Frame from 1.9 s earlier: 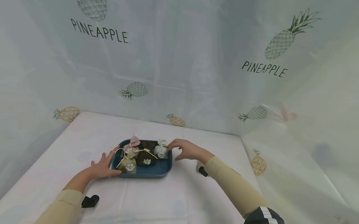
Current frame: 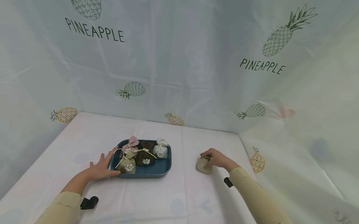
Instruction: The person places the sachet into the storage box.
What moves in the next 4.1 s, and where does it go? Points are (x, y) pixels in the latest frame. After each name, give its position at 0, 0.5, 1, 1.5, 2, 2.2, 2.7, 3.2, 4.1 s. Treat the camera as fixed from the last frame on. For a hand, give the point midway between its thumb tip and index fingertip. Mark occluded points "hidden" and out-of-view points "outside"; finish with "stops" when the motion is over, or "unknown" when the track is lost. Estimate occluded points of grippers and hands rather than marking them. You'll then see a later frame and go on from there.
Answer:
olive-beige drawstring sachet with white flower: (204, 164) (204, 166) (203, 169) (196, 169) (197, 171) (198, 172) (198, 172) (197, 172) (175, 159)
right hand: (204, 165) (204, 164) (204, 170) (199, 169) (203, 172) (205, 171) (201, 173) (201, 173) (178, 159)

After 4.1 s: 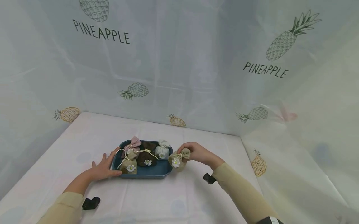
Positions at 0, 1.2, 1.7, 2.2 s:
olive-beige drawstring sachet with white flower: (178, 161) (161, 165) stops
right hand: (180, 160) (164, 162) stops

